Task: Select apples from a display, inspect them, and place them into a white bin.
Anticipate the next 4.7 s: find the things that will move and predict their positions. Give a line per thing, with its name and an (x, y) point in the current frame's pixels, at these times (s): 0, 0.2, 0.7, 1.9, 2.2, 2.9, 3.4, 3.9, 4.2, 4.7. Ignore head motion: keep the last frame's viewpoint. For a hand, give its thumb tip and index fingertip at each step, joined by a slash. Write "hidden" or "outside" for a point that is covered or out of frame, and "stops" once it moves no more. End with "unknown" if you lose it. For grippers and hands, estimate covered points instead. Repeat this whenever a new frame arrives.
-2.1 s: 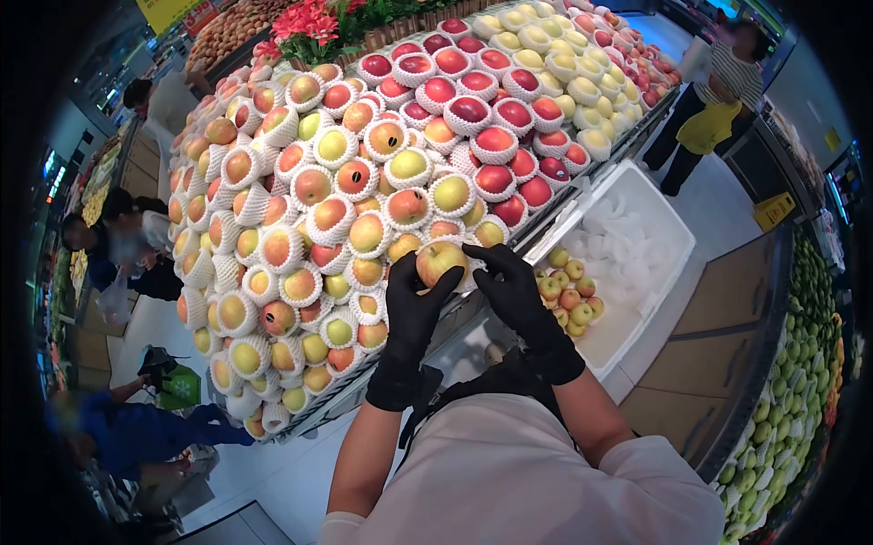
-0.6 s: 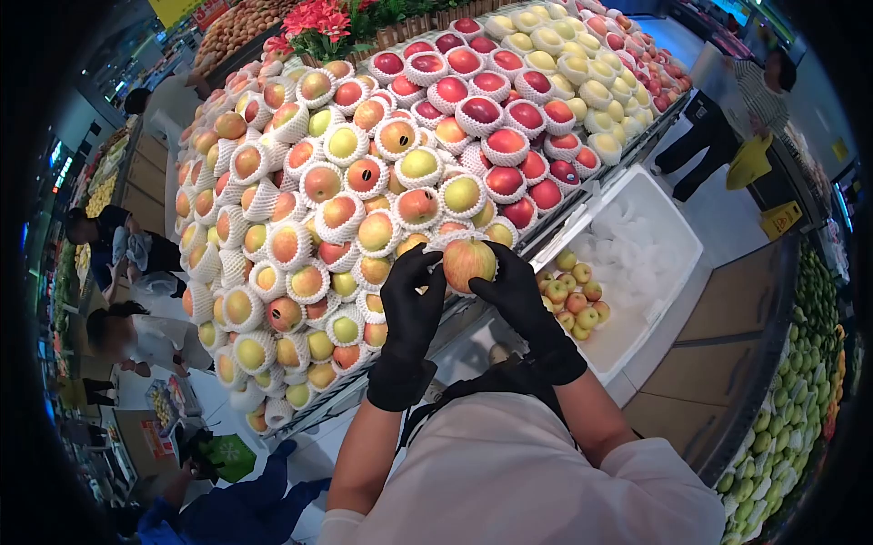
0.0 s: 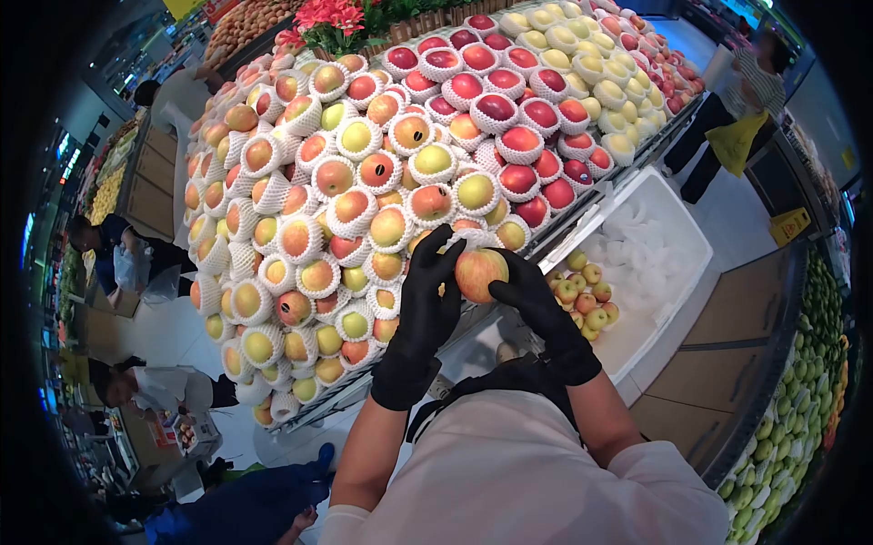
red-yellow apple: (480, 274) (481, 271) (481, 260) (462, 258) (466, 261) (466, 278) (464, 276) (419, 285) (408, 272) (294, 239)
white foam net sleeve: (476, 240) (477, 238) (475, 240) (464, 278) (471, 274) (466, 275) (472, 282) (433, 278) (422, 266) (307, 233)
left hand: (452, 280)/(465, 243) (449, 278)/(465, 241) (454, 291)/(469, 254) (472, 289)/(444, 246) (459, 280)/(451, 250) (443, 269)/(444, 273) (475, 298)/(446, 247) (450, 304)/(410, 251) (428, 287)/(394, 243) (316, 253)/(282, 208)
right hand: (485, 286)/(481, 254) (479, 284)/(484, 249) (465, 275)/(482, 243) (492, 267)/(498, 236) (483, 263)/(492, 234) (482, 265)/(484, 253) (477, 290)/(482, 231) (447, 302)/(441, 256) (443, 295)/(437, 254) (456, 291)/(449, 263)

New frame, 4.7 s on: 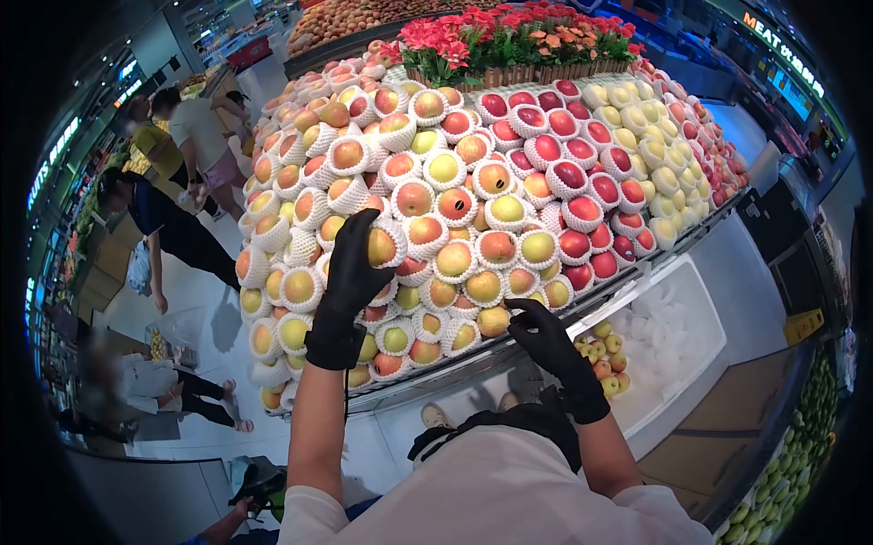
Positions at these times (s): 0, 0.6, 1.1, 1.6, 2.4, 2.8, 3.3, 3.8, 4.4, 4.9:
red-yellow apple: (378, 245) (322, 243) stops
white foam net sleeve: (391, 244) (333, 243) (332, 246) stops
left hand: (393, 264)/(376, 214) (329, 261)/(321, 219) (336, 277)/(318, 220) (349, 258)/(325, 220) (462, 316)/(453, 294) (503, 320)/(498, 298) (528, 324)/(529, 321) (547, 333)/(548, 320) (553, 342)/(554, 329) (547, 344)/(548, 329)
right hand: (510, 331)/(510, 304) (496, 333)/(496, 307) (502, 327)/(500, 306) (522, 319)/(522, 314) (570, 322)/(566, 320) (597, 346)/(593, 338) (631, 367)/(631, 362) (632, 362)/(636, 361) (597, 377)/(610, 378) (610, 368)/(621, 360)

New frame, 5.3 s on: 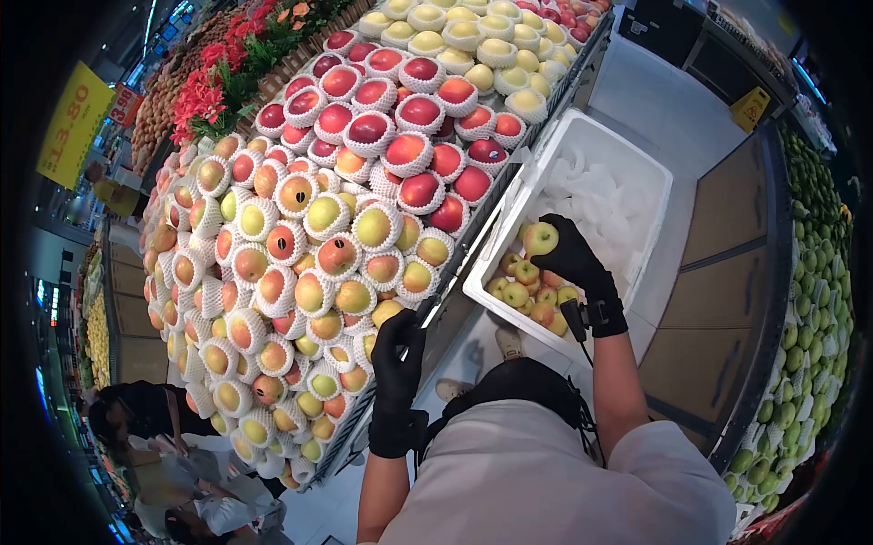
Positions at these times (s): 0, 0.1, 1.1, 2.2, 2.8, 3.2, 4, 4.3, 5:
yellow-green blushed apple: (540, 238) (531, 238) (400, 307) (401, 304) (382, 311) (372, 307) (375, 318) (382, 319) (389, 327)
left hand: (421, 334)/(413, 317) (423, 336)/(412, 316) (414, 338)/(371, 297) (403, 334)/(366, 300) (397, 340)/(354, 296) (382, 340)/(348, 300) (340, 324)/(374, 325) (345, 319)/(389, 329) (417, 350)/(376, 306)
right hand: (533, 260)/(542, 222) (522, 262)/(532, 219) (413, 340)/(407, 275) (418, 334)/(411, 272) (406, 338)/(395, 280) (389, 338)/(385, 281) (390, 313)/(389, 284) (392, 307)/(390, 285) (423, 321)/(413, 303)

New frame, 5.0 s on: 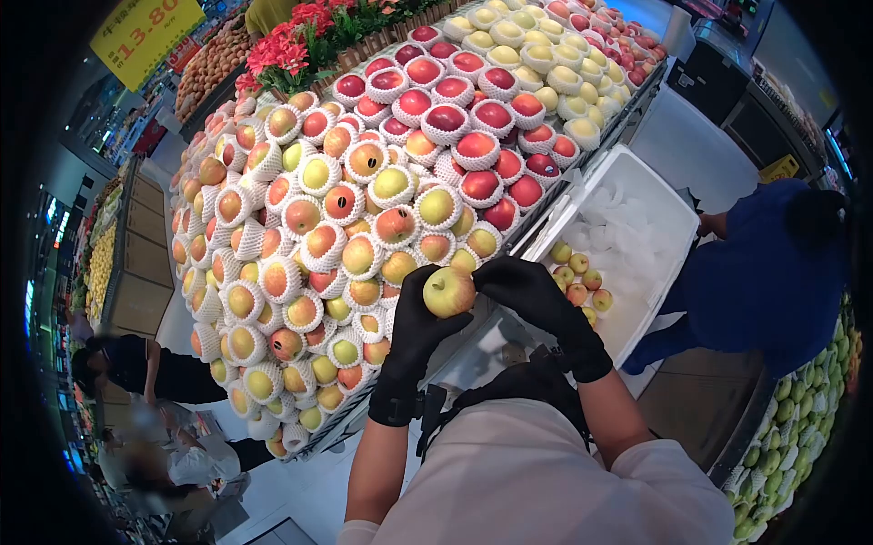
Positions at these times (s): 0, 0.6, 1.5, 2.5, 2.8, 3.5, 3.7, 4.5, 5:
yellow-green blushed apple: (449, 292) (468, 299) (476, 294) (447, 303) (446, 304) (431, 289) (427, 286) (461, 274) (448, 284)
white foam net sleeve: hidden hidden hidden (566, 218) (511, 235) (441, 261) (432, 259) (424, 270) (432, 260)
left hand: (470, 319)/(438, 271) (492, 328)/(461, 274) (498, 317)/(464, 272) (470, 328)/(436, 280) (467, 331)/(438, 280) (442, 303)/(426, 274) (438, 301)/(413, 269) (422, 291)/(414, 271) (421, 309)/(426, 261)
right hand: (485, 290)/(478, 273) (576, 259)/(579, 249) (658, 239)/(662, 243) (578, 228)/(577, 206) (524, 246)/(518, 221) (472, 280)/(453, 254) (456, 294)/(443, 263) (463, 290)/(457, 261) (445, 305)/(454, 259)

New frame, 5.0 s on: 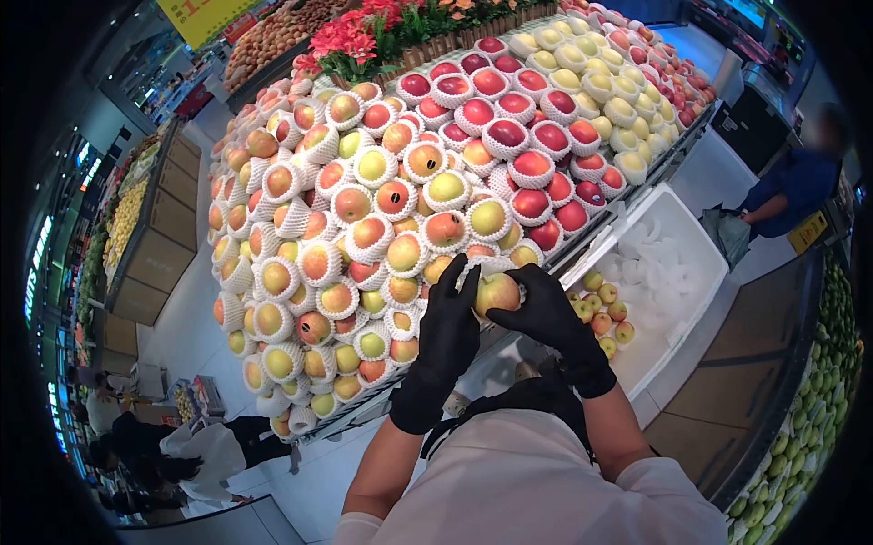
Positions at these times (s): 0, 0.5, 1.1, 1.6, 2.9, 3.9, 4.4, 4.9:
yellow-green blushed apple: (496, 296) (492, 280) (439, 279) (434, 285) (352, 308) (323, 315) (329, 300) (337, 299)
white foam net sleeve: (484, 270) (478, 272) (440, 283) (432, 277) (359, 306) (325, 318) (332, 304) (339, 303)
left hand: (466, 315)/(480, 269) (479, 304)/(456, 266) (421, 286)/(425, 257) (405, 293)/(399, 262) (368, 353)/(335, 296) (342, 342)/(296, 297) (340, 327)/(303, 284) (343, 326)/(306, 288)
right hand: (491, 315)/(504, 272) (480, 306)/(502, 262) (496, 260)/(489, 242) (452, 288)/(452, 253) (354, 347)/(357, 280) (339, 326)/(306, 284) (348, 304)/(316, 272) unknown

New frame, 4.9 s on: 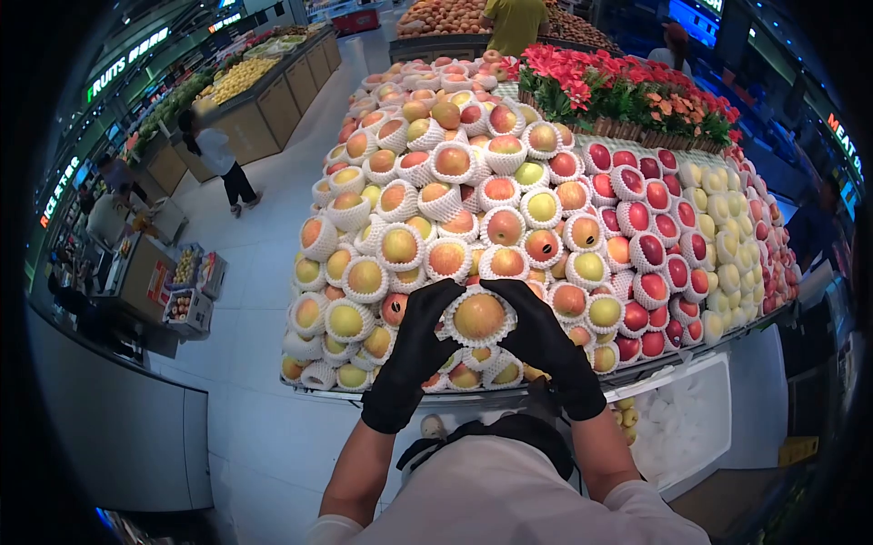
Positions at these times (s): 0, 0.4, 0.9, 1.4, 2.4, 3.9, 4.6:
yellow-green blushed apple: (479, 316) (474, 303) (492, 318) (500, 320) (372, 179) (370, 182) (394, 185)
white foam net sleeve: (479, 320) (475, 311) (490, 309) (507, 316) (377, 180) (376, 182) (394, 185)
left hand: (463, 340)/(460, 290) (470, 330)/(453, 286) (468, 315)/(464, 282) (500, 345)/(508, 291) (379, 202)/(369, 157) (368, 204)/(364, 163) (406, 217)/(395, 156)

